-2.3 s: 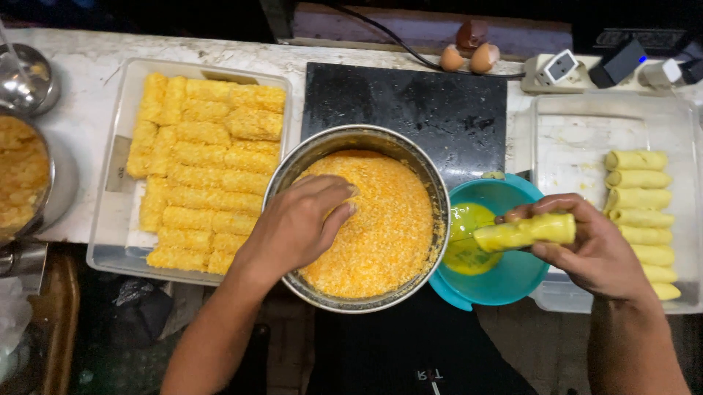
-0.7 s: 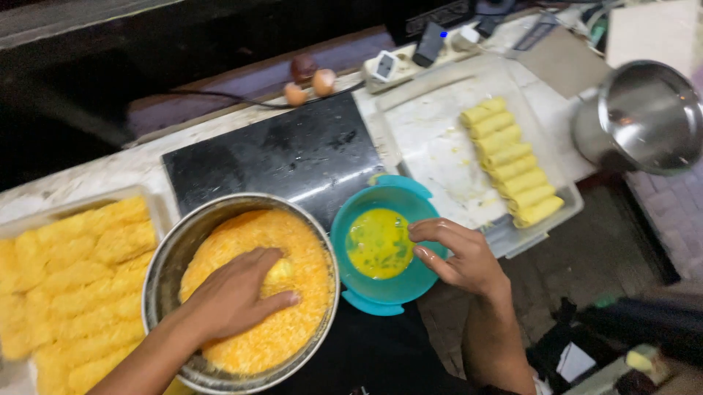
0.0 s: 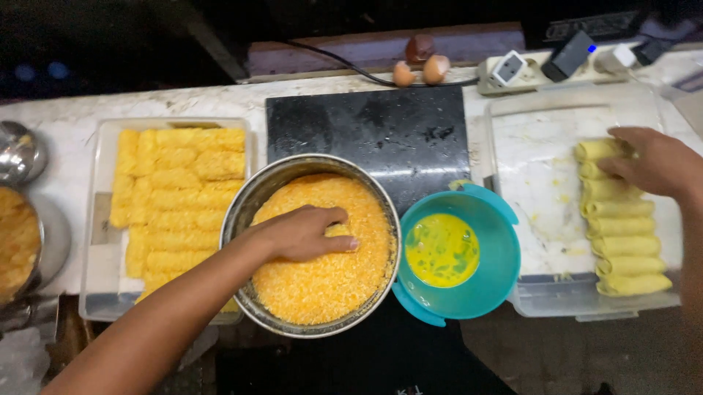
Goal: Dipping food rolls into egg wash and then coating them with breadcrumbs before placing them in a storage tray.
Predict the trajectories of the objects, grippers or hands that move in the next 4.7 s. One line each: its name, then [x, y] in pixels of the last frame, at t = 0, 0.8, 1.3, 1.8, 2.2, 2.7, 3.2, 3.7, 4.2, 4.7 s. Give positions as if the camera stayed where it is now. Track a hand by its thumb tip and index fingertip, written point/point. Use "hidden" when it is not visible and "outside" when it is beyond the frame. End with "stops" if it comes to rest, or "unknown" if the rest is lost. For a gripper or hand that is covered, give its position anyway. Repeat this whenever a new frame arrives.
yellow food roll: [335, 232] [317, 218] [321, 228] [324, 221] [194, 189] [219, 183] stops
yellow food roll: [602, 149] [610, 132] [601, 120] [522, 212] [447, 229] [473, 218] [453, 244] [427, 245] [432, 253] [460, 252]
left hand: [357, 249]/[348, 218] [326, 243]/[314, 200] [332, 253]/[318, 207] [323, 235]/[318, 218] [197, 210]/[182, 193] [211, 199]/[212, 160] [205, 202]/[180, 174] [311, 243]/[300, 227] [320, 254]/[311, 236] [322, 253]/[312, 231]
right hand: [603, 162]/[610, 133] [598, 126]/[607, 111] [606, 129]/[605, 114] [515, 227]/[500, 203] [450, 247]/[451, 221] [458, 240]/[463, 214] [440, 252]/[451, 225] [441, 259]/[430, 230] [438, 255]/[424, 241] [438, 264]/[433, 246]

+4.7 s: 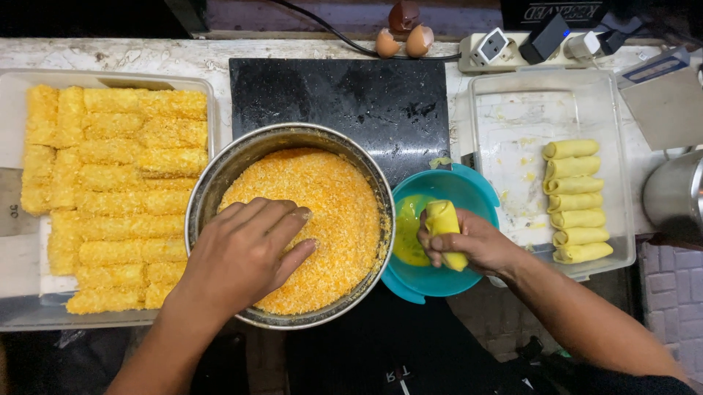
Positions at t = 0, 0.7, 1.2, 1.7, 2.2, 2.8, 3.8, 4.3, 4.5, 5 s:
yellow food roll: [446, 234] [474, 222] [463, 201] [311, 231] [311, 231] [326, 230] [313, 222] [307, 193] [271, 193] [168, 200]
yellow food roll: [570, 148] [570, 148] [570, 148] [570, 148] [570, 148] [570, 148] [559, 148] [529, 171] [515, 181] [476, 210]
left hand: [315, 242]/[304, 217] [301, 243]/[291, 211] [280, 231]/[271, 200] [283, 202]/[295, 183] [349, 180]/[357, 176] [339, 253]/[342, 213] [325, 194]/[307, 168] [307, 217]/[299, 190] [264, 218]/[265, 180] [155, 224]/[153, 202]
right hand: [431, 247]/[424, 229] [479, 226]/[481, 201] [465, 188]/[475, 174] [378, 278]/[371, 274] [441, 230]/[438, 222] [470, 227]/[463, 220] [568, 164]/[556, 145] unknown

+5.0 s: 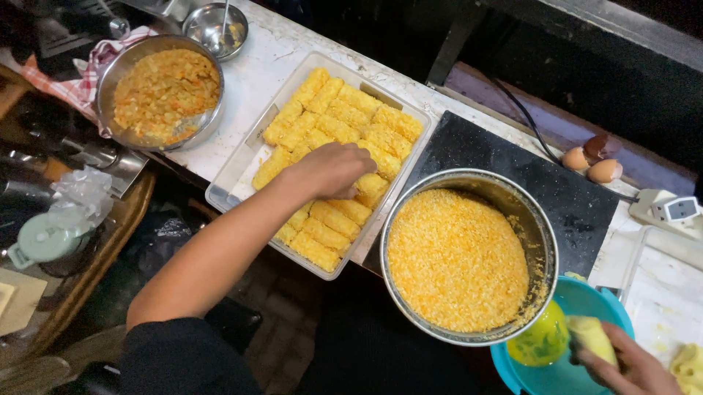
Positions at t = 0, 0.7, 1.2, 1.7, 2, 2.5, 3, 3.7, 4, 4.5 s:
yellow food roll: [368, 183] [364, 169] stops
yellow food roll: [593, 341] [517, 328] [526, 304] [527, 326] [542, 339] [543, 328] [620, 356] [552, 308] [446, 253] [454, 251]
left hand: [352, 194]/[360, 179] [353, 178]/[350, 147] [487, 259]/[488, 242] [472, 252]/[469, 238] [468, 250]/[468, 236] [468, 246]/[467, 233] [467, 233]/[474, 211] [470, 212]/[501, 207] [502, 221]/[494, 211] [472, 260]/[482, 252]
right hand: [585, 354]/[581, 322] [529, 336]/[532, 318] [540, 332]/[544, 308] [547, 343]/[546, 324] [573, 347]/[564, 333] [543, 339]/[543, 311] [648, 371]/[656, 350] [615, 306]/[625, 302] [562, 317]/[575, 311] [580, 347]/[584, 334]

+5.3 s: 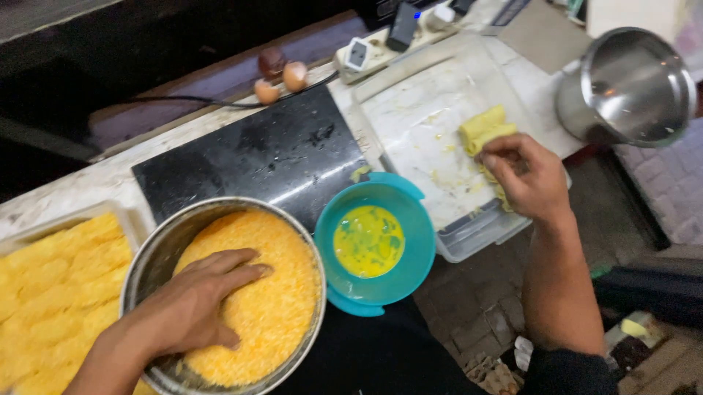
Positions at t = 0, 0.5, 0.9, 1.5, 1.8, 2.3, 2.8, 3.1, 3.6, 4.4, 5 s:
yellow food roll: [250, 285] [251, 284] [243, 272] [207, 287] [56, 360] [135, 333] [109, 342] stops
yellow food roll: [483, 122] [477, 129] [476, 128] [465, 145] [382, 223] [370, 227] [355, 229] [354, 256] [350, 228] [350, 256] [392, 246]
left hand: [232, 348]/[264, 268] [257, 308]/[259, 258] [254, 312]/[205, 239] [197, 328]/[195, 293] outside/[45, 385] [135, 353]/[110, 335] [202, 325]/[180, 315] [237, 282]/[232, 271] [230, 282]/[228, 276] [232, 285]/[229, 276] [230, 297]/[213, 283]
right hand: [486, 159]/[486, 152] [485, 141]/[468, 122] [489, 138]/[475, 130] [459, 141]/[427, 126] [384, 230]/[365, 212] [370, 246]/[372, 223] [366, 245]/[356, 219] [369, 258]/[356, 246] [369, 235]/[362, 224] [364, 261]/[355, 249] [401, 259]/[381, 239]

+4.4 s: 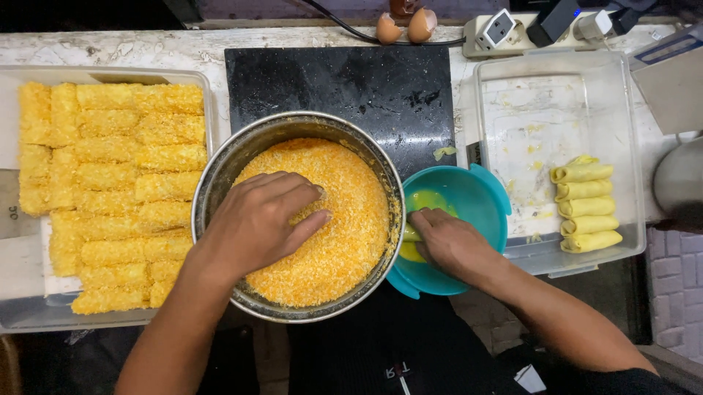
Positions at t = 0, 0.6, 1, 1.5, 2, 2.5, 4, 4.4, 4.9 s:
yellow food roll: [411, 232] [479, 240] [457, 238] [478, 197] [316, 264] [333, 276] hidden [343, 217] [354, 216]
yellow food roll: [581, 172] [581, 172] [581, 172] [581, 172] [581, 172] [581, 172] [576, 165] [577, 168] [567, 151]
left hand: [326, 213]/[321, 203] [327, 224]/[314, 203] [340, 185]/[332, 156] [333, 181]/[338, 163] [345, 173]/[343, 167] [349, 250]/[367, 241] [352, 249]/[329, 195] [349, 236]/[328, 196] [355, 235]/[350, 212]
right hand: [423, 242]/[418, 227] [484, 256]/[464, 228] [441, 250]/[431, 232] [489, 195]/[487, 164] [400, 310]/[384, 303] [449, 263]/[443, 248] [588, 165]/[586, 148] [595, 181]/[592, 168] [579, 164]/[569, 142]

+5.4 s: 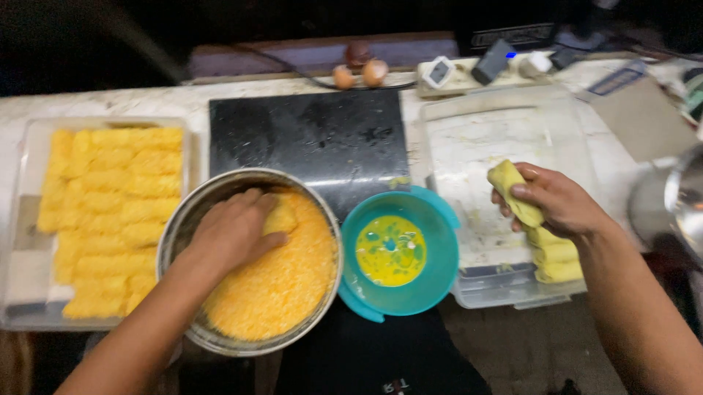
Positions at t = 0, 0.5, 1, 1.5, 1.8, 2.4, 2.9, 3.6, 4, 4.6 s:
yellow food roll: [279, 215] [276, 218] [101, 222] [146, 261] [154, 254] [133, 253] stops
yellow food roll: [515, 193] [387, 238] [395, 262] [398, 225] [403, 239] [388, 236] [373, 231] [386, 243] [395, 262] [398, 244]
left hand: [284, 237]/[274, 202] [268, 241]/[264, 224] [108, 252]/[100, 214] [147, 277]/[131, 240] [150, 271]/[126, 245] [122, 271]/[99, 247] [217, 281]/[208, 258] [255, 265]/[251, 237] stops
right hand: [514, 193]/[494, 184] [393, 255]/[382, 226] [392, 269]/[386, 250] [397, 264]/[379, 230] [400, 251]/[399, 231] [399, 255]/[392, 223] [394, 250]/[378, 217] [394, 243]/[367, 230] [410, 284]/[403, 258] [404, 280]/[392, 256]

